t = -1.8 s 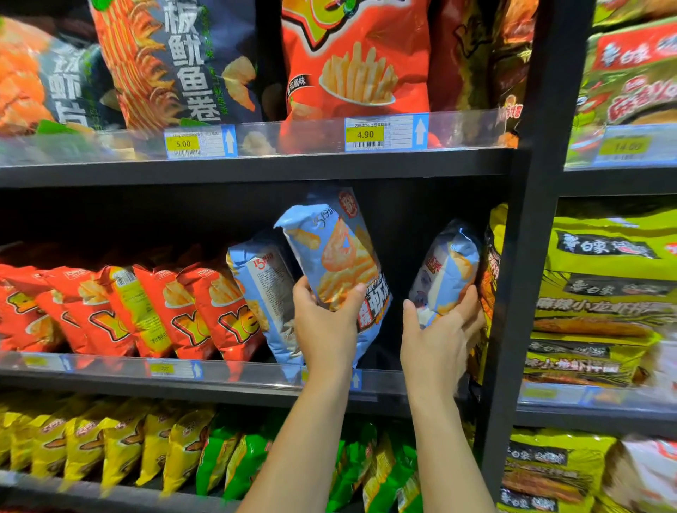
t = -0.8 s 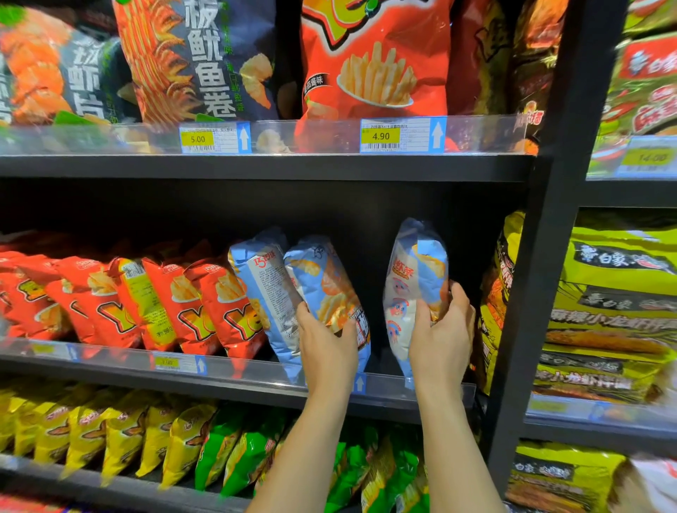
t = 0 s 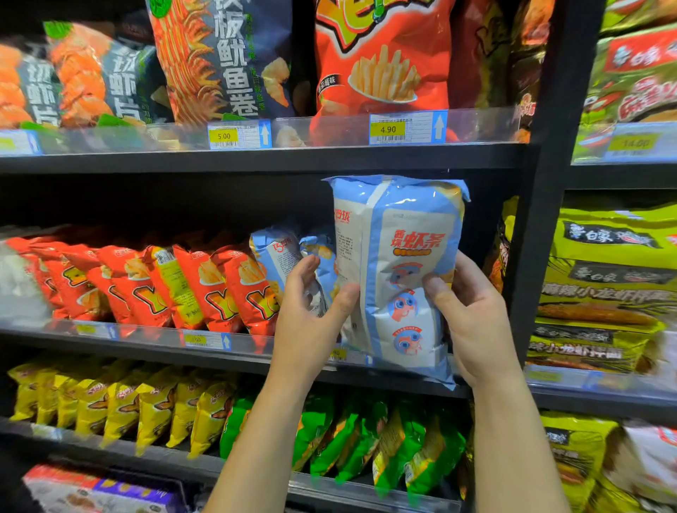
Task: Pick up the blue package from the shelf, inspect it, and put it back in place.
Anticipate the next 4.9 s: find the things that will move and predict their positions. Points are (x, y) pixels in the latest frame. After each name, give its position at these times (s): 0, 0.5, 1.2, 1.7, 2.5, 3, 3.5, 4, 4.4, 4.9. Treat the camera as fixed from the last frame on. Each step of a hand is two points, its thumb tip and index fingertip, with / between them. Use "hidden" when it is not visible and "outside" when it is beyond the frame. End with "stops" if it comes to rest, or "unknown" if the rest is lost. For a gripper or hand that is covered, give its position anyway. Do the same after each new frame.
blue shrimp stick snack bag: (397, 275) (374, 330) (391, 366) (385, 376) (375, 376) (390, 372) (388, 391) (398, 380) (405, 357) (358, 368)
left hand: (357, 278)/(316, 252) (364, 324)/(352, 302) (277, 303)/(326, 318) (388, 336)/(373, 325) (375, 357)/(361, 334) (370, 412)/(360, 347) (358, 359)/(369, 354) (373, 361)/(338, 326) (395, 374)/(375, 317) (372, 376)/(342, 327)
right hand: (427, 280)/(429, 247) (410, 303)/(395, 300) (424, 340)/(396, 334) (419, 339)/(394, 338) (401, 377)/(392, 361) (399, 401)/(407, 371) (444, 353)/(399, 369) (416, 376)/(413, 358) (399, 372)/(415, 333) (418, 365)/(416, 337)

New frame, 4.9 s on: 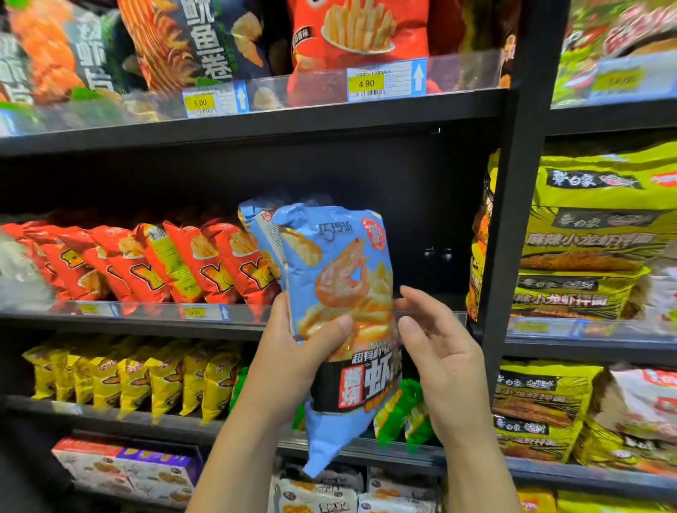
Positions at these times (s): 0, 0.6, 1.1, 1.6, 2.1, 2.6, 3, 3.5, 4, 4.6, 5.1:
blue shrimp stick snack bag: (344, 323) (375, 335) (390, 332) (379, 337) (357, 327) (342, 292) (368, 253) (399, 219) (380, 193) (378, 226) (372, 231)
left hand: (357, 328)/(329, 286) (354, 362)/(351, 312) (320, 306)/(338, 293) (361, 309)/(367, 307) (330, 307)/(337, 303) (355, 314)/(325, 274) (362, 268)/(346, 242) (345, 242)/(332, 231) (342, 243)/(288, 203) (328, 246)/(285, 207) (319, 245)/(280, 212)
right hand: (401, 315)/(399, 291) (396, 370)/(388, 328) (402, 349)/(393, 328) (400, 333)/(383, 320) (439, 312)/(385, 317) (385, 317)/(412, 287) (354, 310)/(400, 252) (377, 267)/(425, 216) (372, 248)/(411, 203) (372, 265)/(401, 241) (366, 259)/(408, 226)

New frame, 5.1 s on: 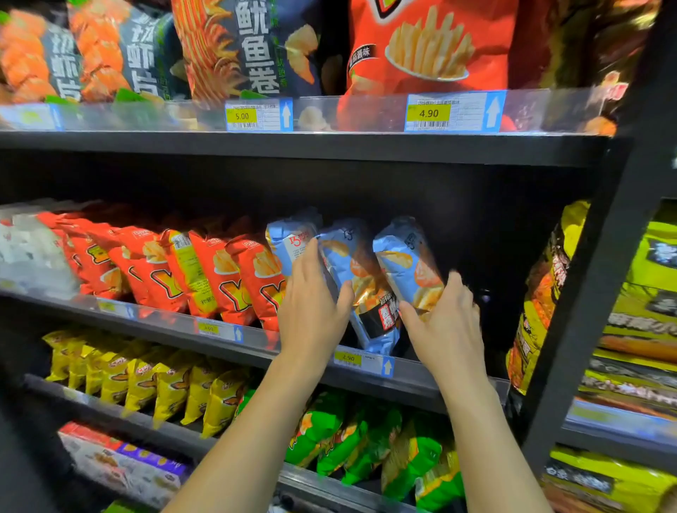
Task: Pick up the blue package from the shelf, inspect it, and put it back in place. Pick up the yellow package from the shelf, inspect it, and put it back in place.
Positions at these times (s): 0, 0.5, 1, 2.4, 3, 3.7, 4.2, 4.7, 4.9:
blue shrimp stick snack bag: (410, 273) (411, 302) hidden hidden hidden hidden hidden hidden hidden
yellow potato stick snack bag: (59, 355) (59, 355) (59, 355) (59, 355) (59, 355) (63, 334) (10, 352) outside outside
left hand: (349, 281)/(311, 238) (259, 358)/(235, 315) outside outside (44, 356)/(37, 334) (41, 350)/(43, 340) outside outside outside
right hand: (400, 303)/(452, 271) (288, 369)/(322, 318) outside/(54, 394) outside/(10, 347) (39, 373)/(68, 346) (41, 362)/(66, 337) (7, 382)/(48, 353) outside outside

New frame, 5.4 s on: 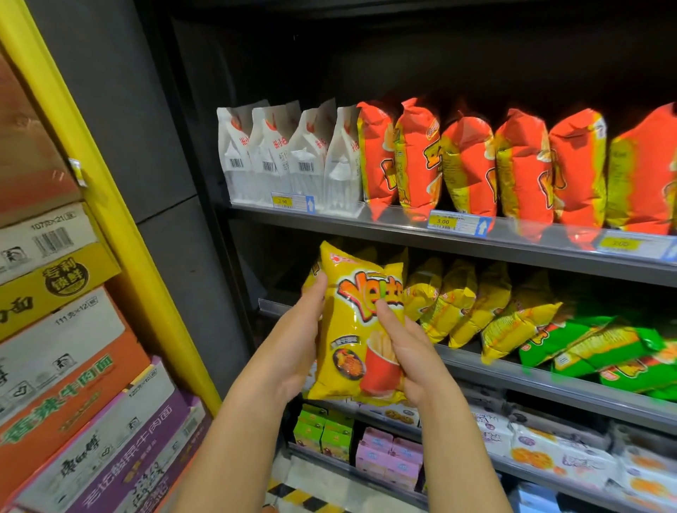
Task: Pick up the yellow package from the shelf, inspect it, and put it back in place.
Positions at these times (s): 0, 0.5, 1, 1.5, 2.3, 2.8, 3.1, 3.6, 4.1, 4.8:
yellow potato stick snack bag: (358, 326) (336, 321) (353, 319) (361, 319) (358, 326) (339, 308) (324, 309) (352, 306) (352, 307) (275, 281)
left hand: (328, 273)/(353, 285) (312, 286)/(336, 299) (346, 310)/(334, 285) (351, 326)/(341, 288) (345, 301)/(316, 285) (355, 290)/(336, 271) (332, 302)/(314, 286) (335, 316)/(334, 290) (333, 318)/(330, 288) (278, 296)/(253, 280)
right hand: (373, 301)/(364, 304) (414, 279)/(370, 294) (365, 336)/(371, 301) (377, 324)/(377, 302) (369, 309)/(364, 307) (351, 293)/(358, 276) (358, 306)/(359, 286) (369, 315)/(372, 289) (368, 313)/(369, 289) (310, 301)/(324, 270)

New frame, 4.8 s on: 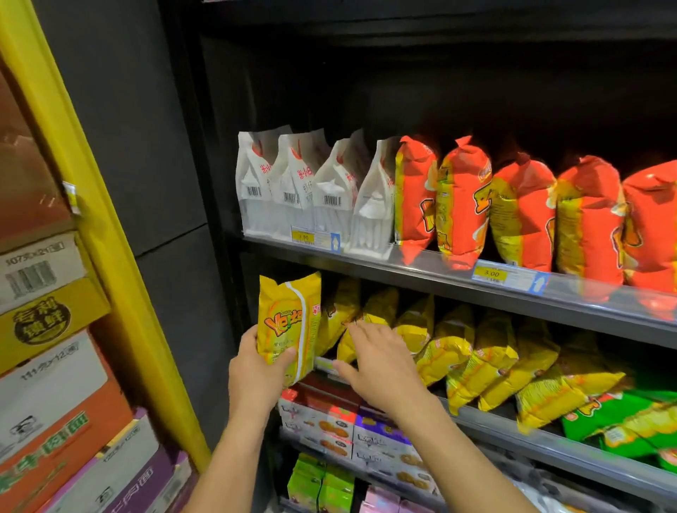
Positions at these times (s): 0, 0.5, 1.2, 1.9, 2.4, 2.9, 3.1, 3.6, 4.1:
yellow potato stick snack bag: (289, 326) (292, 299) (288, 297) (281, 302) stops
yellow potato stick snack bag: (338, 312) (338, 312) (338, 312) (337, 308) (343, 304) (354, 325) (361, 353) (404, 384) (436, 399)
left hand: (293, 346)/(264, 324) (299, 314)/(272, 301) (300, 314)/(276, 311) (340, 320)/(314, 306) (338, 318)/(328, 310) (345, 338)/(341, 314) (358, 352)/(355, 333) (383, 345)/(395, 341) (342, 319)/(383, 339)
right hand: (332, 356)/(347, 318) (326, 332)/(326, 293) (333, 337)/(331, 305) (368, 337)/(366, 310) (369, 339)/(370, 307) (374, 353)/(386, 316) (383, 361)/(397, 320) (421, 362)/(399, 351) (470, 375)/(422, 372)

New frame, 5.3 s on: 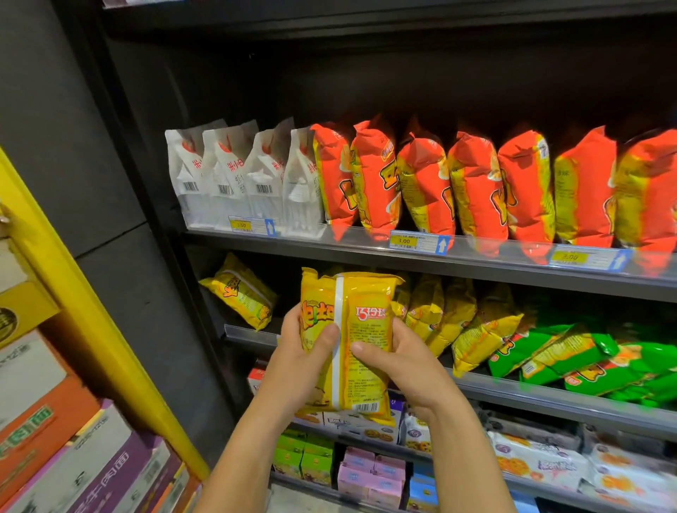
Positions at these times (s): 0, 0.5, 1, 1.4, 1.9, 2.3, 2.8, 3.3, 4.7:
yellow potato stick snack bag: (349, 344) (354, 347) (342, 360) (348, 349) (339, 346) (296, 346) (318, 345) (323, 336) (262, 286)
left hand: (337, 320)/(319, 299) (342, 348)/(330, 315) (330, 325)/(330, 338) (339, 325)/(315, 308) (338, 330)/(329, 310) (309, 337)/(280, 322) (307, 342)/(311, 323) (313, 358)/(304, 321) (267, 289)/(239, 284)
right hand: (351, 345)/(357, 319) (363, 348)/(364, 321) (355, 324)/(342, 336) (360, 333)/(350, 324) (338, 323)/(344, 313) (341, 337)/(336, 323) (335, 346)/(336, 323) (334, 350)/(343, 319) (324, 307)/(304, 282)

